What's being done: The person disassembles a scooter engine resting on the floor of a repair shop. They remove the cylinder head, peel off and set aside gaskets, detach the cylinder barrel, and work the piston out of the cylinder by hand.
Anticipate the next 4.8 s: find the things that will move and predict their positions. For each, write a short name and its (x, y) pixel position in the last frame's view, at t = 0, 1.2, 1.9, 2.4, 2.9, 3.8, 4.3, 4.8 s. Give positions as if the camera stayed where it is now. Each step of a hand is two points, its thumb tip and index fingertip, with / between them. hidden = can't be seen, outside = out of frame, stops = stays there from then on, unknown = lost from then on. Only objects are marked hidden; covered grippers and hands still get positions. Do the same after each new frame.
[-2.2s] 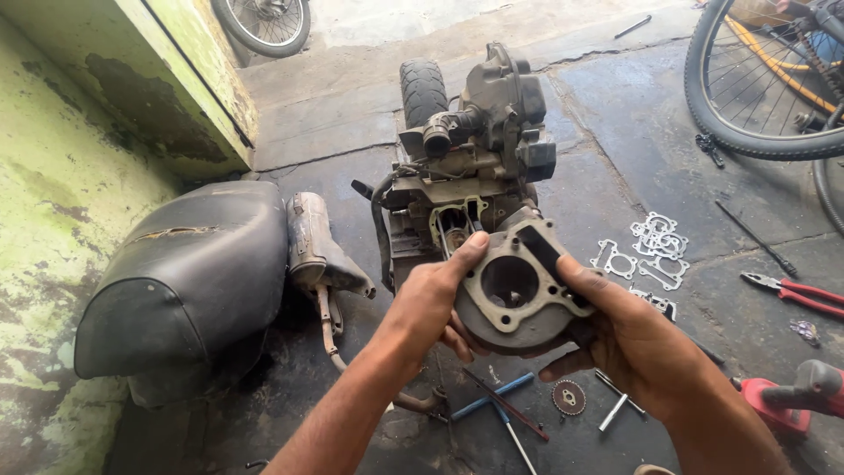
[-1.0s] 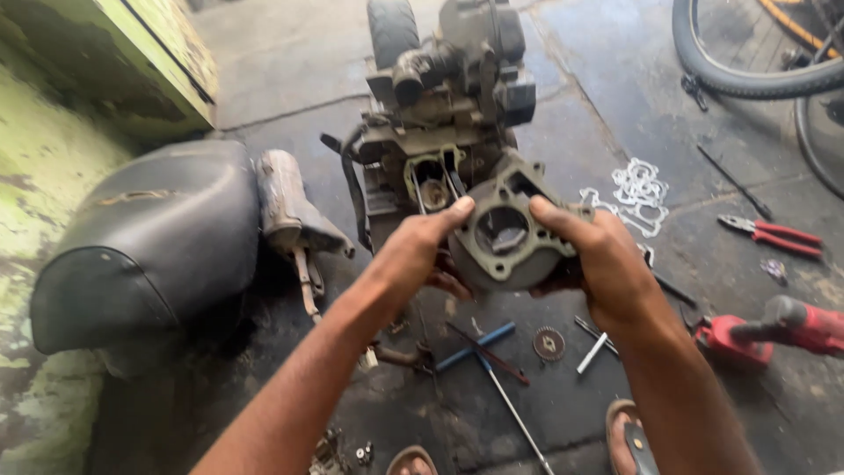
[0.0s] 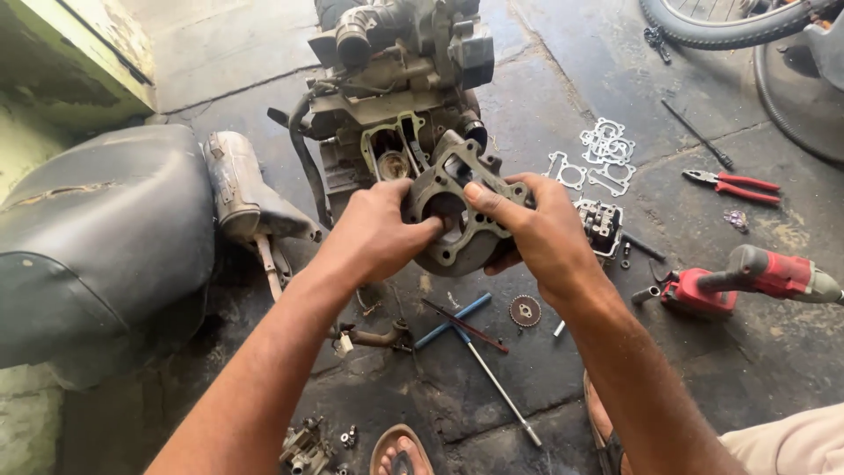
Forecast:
grey metal cylinder barrel: (458, 211) (478, 183) (487, 198) (485, 192) (477, 186) (500, 185) (504, 180) (490, 207)
left hand: (437, 219)/(420, 199) (427, 169)/(403, 221) (454, 200)/(432, 164) (455, 204)/(429, 164) (456, 215)/(425, 161) (483, 279)/(489, 198) (468, 183)/(468, 241) (467, 210)/(427, 162)
right hand: (478, 188)/(480, 194) (556, 142)/(468, 144) (556, 149)/(469, 149) (542, 143)/(475, 155) (541, 140)/(479, 145) (567, 141)/(499, 139) (571, 143)/(495, 140) (547, 156)/(479, 152)

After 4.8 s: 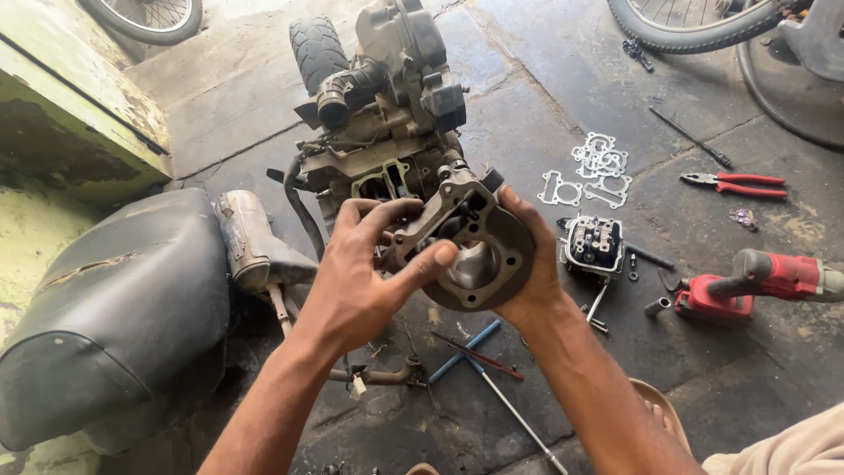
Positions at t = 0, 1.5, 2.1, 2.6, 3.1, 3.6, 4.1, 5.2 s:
grey metal cylinder barrel: (468, 244) (442, 233) (421, 217) (428, 237) (418, 245) (406, 254) (412, 249) (513, 113)
left hand: (441, 252)/(407, 208) (417, 197)/(404, 204) (417, 193)/(386, 180) (428, 218)/(396, 202) (414, 217)/(384, 212) (398, 222)/(369, 216) (404, 223)/(376, 208) (385, 227)/(353, 190)
right hand: (516, 192)/(455, 193) (471, 215)/(397, 238) (482, 191)/(415, 211) (438, 241)/(431, 240) (424, 265)/(424, 242) (450, 253)/(411, 250) (449, 234)/(417, 237) (535, 106)/(536, 90)

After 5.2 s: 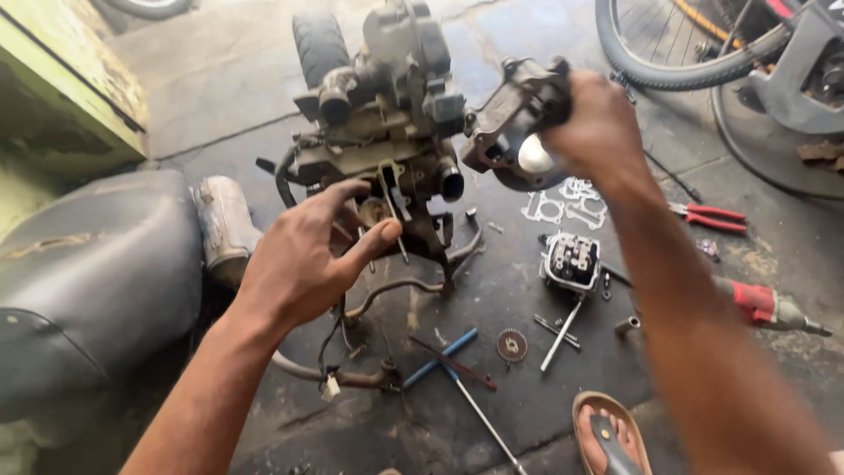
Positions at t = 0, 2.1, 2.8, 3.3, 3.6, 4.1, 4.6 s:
grey metal cylinder barrel: (521, 125) (647, 223) stops
left hand: (398, 226)/(363, 187) (337, 282)/(335, 270) (276, 354)/(272, 301) (347, 294)/(335, 276) (338, 304)/(323, 278) (347, 325)/(358, 303) (342, 333)/(353, 316)
right hand: (543, 121)/(544, 106) (622, 169)/(647, 148) (574, 123)/(554, 115) (407, 151)/(399, 142) (389, 152)/(383, 145) (387, 153)/(389, 148) (397, 165)/(401, 160)

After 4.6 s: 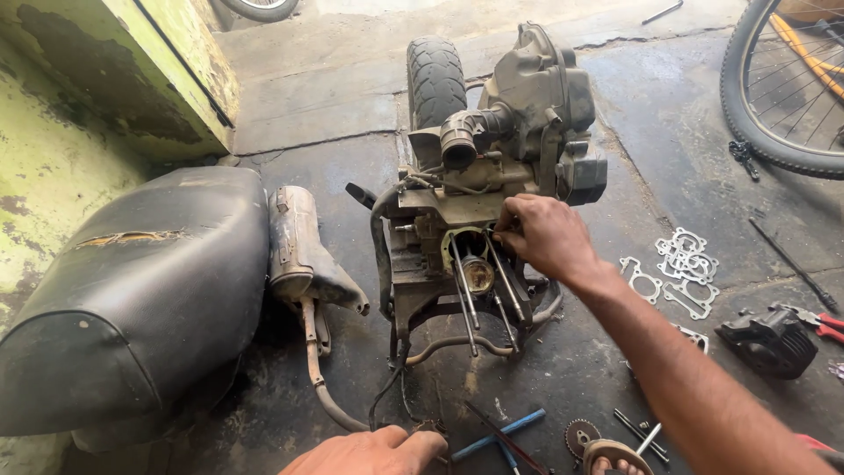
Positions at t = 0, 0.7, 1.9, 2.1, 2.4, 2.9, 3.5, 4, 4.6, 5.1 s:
green cylinder base gasket: (483, 228) (483, 228) (481, 230) (481, 227) (486, 231) (481, 231) (473, 236) (474, 235) (468, 236) (462, 237)
left hand: outside/(434, 441) (425, 474)/(435, 430) outside/(440, 432) outside/(442, 434) outside/(439, 439) outside/(432, 423) (420, 253)/(410, 252) (435, 237)/(430, 233) (438, 234)/(435, 224) (452, 240)/(455, 234)
right hand: (501, 239)/(506, 234) (504, 238)/(503, 230) (502, 249)/(507, 251) (504, 251)/(504, 241) (505, 256)/(507, 246) (496, 256)/(501, 242) (488, 238)/(488, 235) (482, 238)/(482, 230) (476, 243)/(474, 235) (472, 251)/(468, 241)

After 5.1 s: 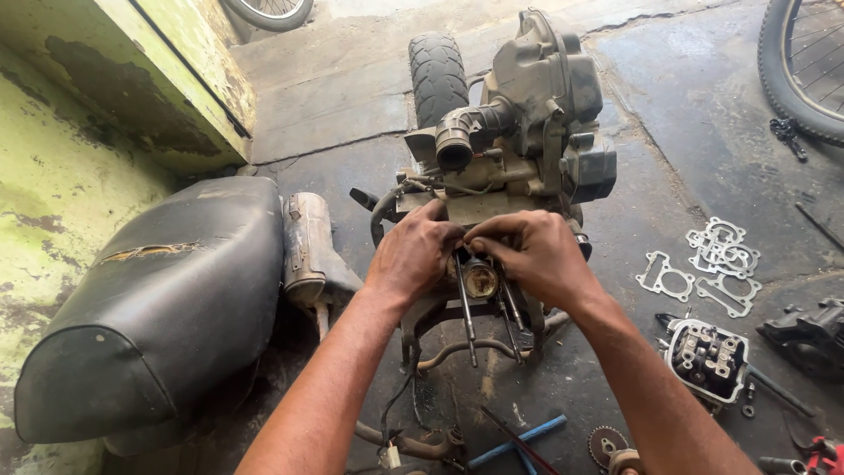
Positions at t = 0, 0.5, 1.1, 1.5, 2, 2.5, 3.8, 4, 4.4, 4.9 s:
green cylinder base gasket: (470, 235) (481, 231) (554, 218) (618, 255) (551, 257) hidden (555, 273) stops
small green gasket fragment: hidden hidden (461, 253) (462, 253) (454, 282) hidden (453, 360) stops
metal piston: (480, 280) (480, 280) (480, 280) (480, 280) (480, 280) (480, 280) (480, 280) (480, 280) (480, 280) (474, 257)
left hand: (459, 239)/(463, 232) (456, 242)/(455, 240) (442, 256)/(440, 244) (446, 261)/(447, 251) (446, 295)/(446, 288) (441, 279)/(440, 265) (491, 320)/(490, 315) (494, 346)/(488, 342) (444, 294)/(456, 278) (469, 282)/(464, 252)
right hand: (480, 249)/(475, 239) (472, 250)/(471, 231) (555, 213)/(548, 202) (584, 239)/(591, 234) (538, 261)/(542, 252) (560, 291)/(579, 301) (519, 297)/(505, 302) (514, 295)/(507, 310) (515, 275)/(498, 274) (497, 284)/(489, 265)

